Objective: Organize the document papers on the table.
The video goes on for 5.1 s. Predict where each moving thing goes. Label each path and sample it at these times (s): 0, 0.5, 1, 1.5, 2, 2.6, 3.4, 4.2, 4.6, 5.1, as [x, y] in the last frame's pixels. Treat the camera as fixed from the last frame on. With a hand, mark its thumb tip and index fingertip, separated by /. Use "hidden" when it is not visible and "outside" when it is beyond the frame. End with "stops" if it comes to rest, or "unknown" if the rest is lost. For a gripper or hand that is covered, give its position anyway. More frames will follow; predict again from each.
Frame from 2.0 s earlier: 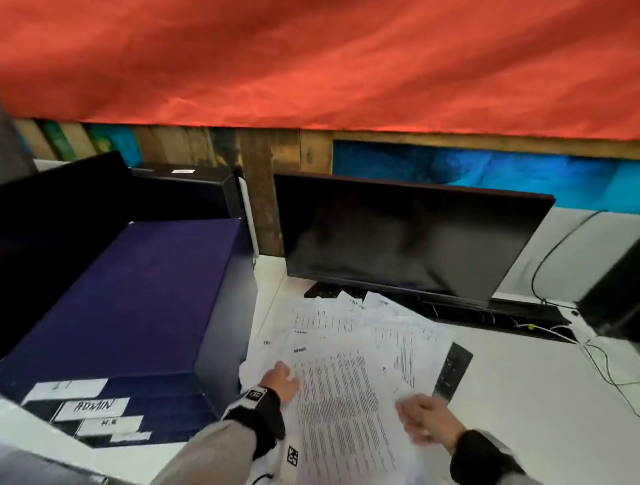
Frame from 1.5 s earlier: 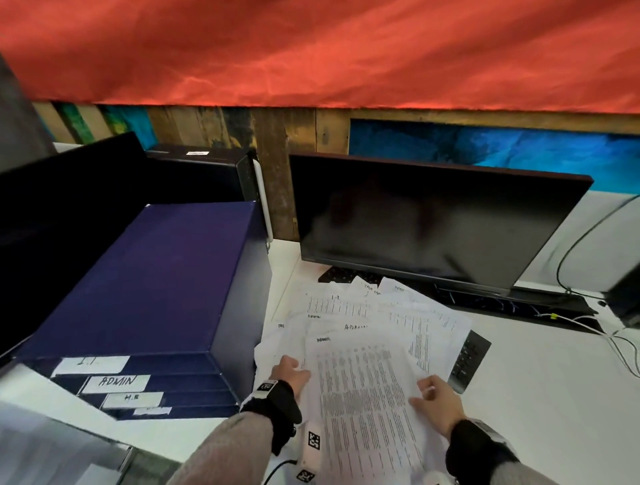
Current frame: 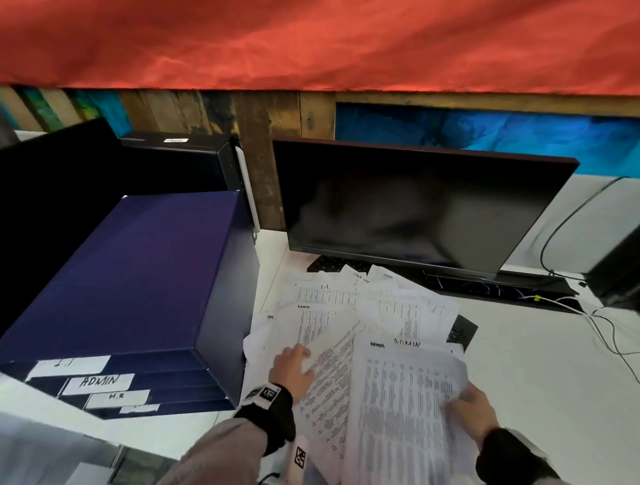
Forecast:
stack of printed papers marked ADMIN: [405, 415] [396, 416] [374, 416] [378, 409] [373, 409] [376, 411] [380, 394] [333, 385] [322, 410] [327, 411]
printed ADMIN sheet: [310, 330] [310, 330] [309, 339] [297, 339] [313, 339] [337, 342] [311, 281] hidden hidden hidden
left hand: [314, 371]/[312, 354] [306, 373]/[299, 359] [295, 363]/[280, 355] [304, 367]/[303, 366] [300, 368]/[300, 368] [329, 367]/[331, 372] [250, 288]/[255, 266] [279, 380]/[289, 363] [272, 389]/[279, 374] [271, 395]/[279, 386]
right hand: [444, 408]/[441, 392] [434, 403]/[431, 388] [417, 408]/[408, 391] [420, 405]/[410, 389] [414, 400]/[407, 388] [412, 402]/[409, 390] [419, 368]/[415, 359] [399, 343]/[404, 338] [413, 359]/[418, 344] [393, 360]/[381, 354]

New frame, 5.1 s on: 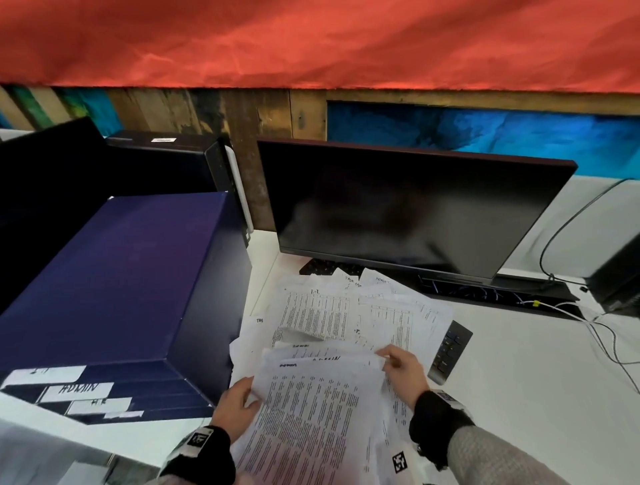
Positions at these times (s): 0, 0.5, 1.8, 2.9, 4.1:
stack of printed papers marked ADMIN: [312, 420] [301, 418] [301, 411] [298, 401] [312, 395]
printed ADMIN sheet: hidden [394, 337] [394, 337] [461, 328] [315, 385]
left hand: [257, 402]/[264, 394] [249, 404]/[252, 390] [249, 406]/[250, 396] [247, 392]/[248, 382] [255, 401]/[256, 381]
right hand: [382, 367]/[369, 362] [373, 339]/[356, 363] [400, 330]/[420, 322] [538, 317]/[537, 317] [407, 357]/[420, 349]

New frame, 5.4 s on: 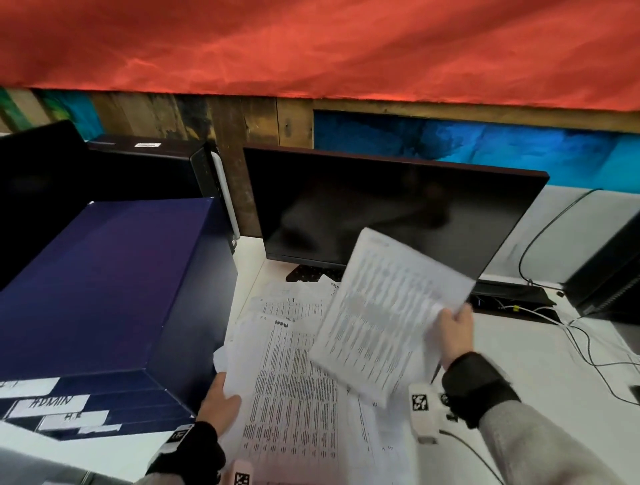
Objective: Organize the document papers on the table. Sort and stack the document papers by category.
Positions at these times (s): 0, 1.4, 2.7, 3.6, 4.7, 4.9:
stack of printed papers marked ADMIN: [290, 400] [285, 404] [283, 401] [273, 400] [316, 415] [319, 414]
printed ADMIN sheet: [390, 315] [282, 399] [280, 399] hidden hidden hidden
printed ADMIN sheet: hidden [411, 341] [415, 345] [331, 392] [341, 424] [329, 416]
left hand: [233, 403]/[239, 380] [248, 397]/[242, 377] [248, 394]/[241, 371] [256, 348]/[278, 371] [253, 375]/[253, 358] [257, 368]/[265, 354]
right hand: [443, 309]/[444, 305] [435, 333]/[439, 345] [442, 328]/[436, 328] [374, 335]/[371, 328] [392, 380]/[399, 381] [384, 370]/[389, 369]

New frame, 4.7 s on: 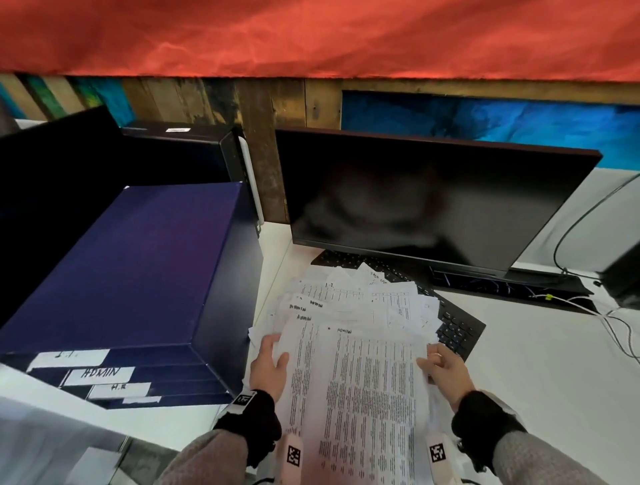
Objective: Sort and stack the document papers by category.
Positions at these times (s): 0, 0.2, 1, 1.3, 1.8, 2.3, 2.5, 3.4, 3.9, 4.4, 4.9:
stack of printed papers marked ADMIN: [345, 395] [348, 394] [358, 401] [358, 402] [344, 357] [336, 292] [336, 299] [332, 304] [326, 299] [335, 317] [458, 352]
printed ADMIN sheet: [370, 405] [358, 397] [370, 408] [365, 407] hidden hidden hidden hidden hidden hidden hidden
left hand: [283, 355]/[283, 339] [287, 348]/[294, 335] [295, 346]/[286, 361] [296, 345]/[280, 335] [300, 333]/[300, 310] [300, 298]/[287, 285] [301, 309]/[281, 294] [293, 300]/[289, 281] [286, 310]/[282, 299] [283, 328]/[272, 309] [341, 357]/[333, 341]
right hand: [421, 365]/[429, 365] [413, 354]/[419, 353] [428, 373]/[437, 376] [421, 367]/[419, 368] [388, 338]/[407, 318] [368, 292]/[371, 276] [375, 289]/[387, 279] [384, 288]/[385, 265] [370, 301]/[366, 283] [378, 337]/[379, 317] [514, 420]/[506, 401]

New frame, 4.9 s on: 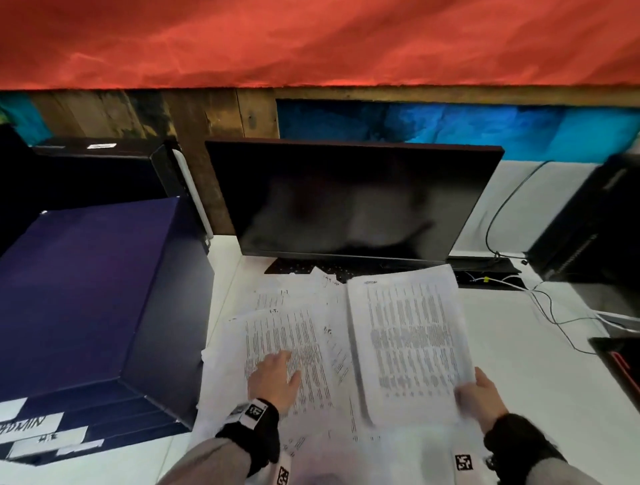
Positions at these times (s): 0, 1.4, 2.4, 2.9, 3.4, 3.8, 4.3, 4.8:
stack of printed papers marked ADMIN: [410, 342] [433, 318] stops
stack of printed papers marked I.T.: [288, 360] [292, 368] [315, 410] [326, 399] [374, 424] [372, 417] [342, 405] [276, 423]
left hand: [298, 364]/[290, 350] [245, 382]/[224, 374] [239, 371]/[236, 359] [268, 405]/[267, 396] [272, 391]/[246, 354] [272, 399]/[245, 365] [228, 390]/[236, 376] [217, 414]/[229, 387]
right hand: [462, 398]/[454, 381] [331, 383]/[336, 373] [363, 397]/[351, 385] [361, 376]/[369, 378] [414, 406]/[408, 402] [412, 400]/[422, 365] [397, 400]/[388, 388] [316, 383]/[319, 371]

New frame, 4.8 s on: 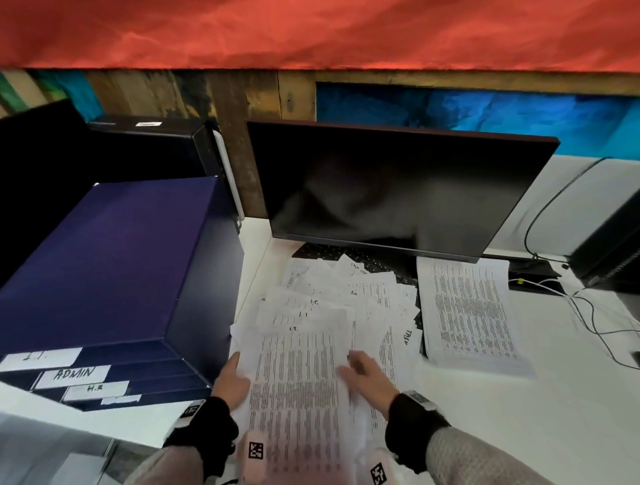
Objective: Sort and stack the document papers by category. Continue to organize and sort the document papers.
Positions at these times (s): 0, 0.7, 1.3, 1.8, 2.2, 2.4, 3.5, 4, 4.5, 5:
stack of printed papers marked I.T.: [297, 400] [295, 399] [291, 405] [292, 397] [290, 392] [277, 395] [295, 391] [295, 395] [294, 383] [295, 382]
printed I.T. sheet: hidden hidden [363, 334] [355, 328] [409, 273] [352, 323] [295, 390] hidden hidden hidden
printed I.T. sheet: hidden hidden hidden hidden hidden hidden [369, 301] [371, 298] [381, 301] [393, 278]
left hand: [243, 385]/[254, 361] [240, 383]/[246, 358] [238, 391]/[246, 372] [241, 384]/[247, 370] [241, 378]/[237, 365] [244, 370]/[241, 359] [243, 383]/[242, 360] [247, 380]/[246, 360] [243, 373]/[242, 351] [247, 361]/[246, 348]
right hand: [338, 367]/[341, 356] [355, 365]/[337, 365] [358, 343]/[369, 339] [362, 337]/[364, 339] [460, 282]/[465, 270] [396, 326]/[397, 315] [356, 314]/[357, 320] [354, 315]/[349, 313] [409, 340]/[401, 330] [445, 294]/[437, 289]

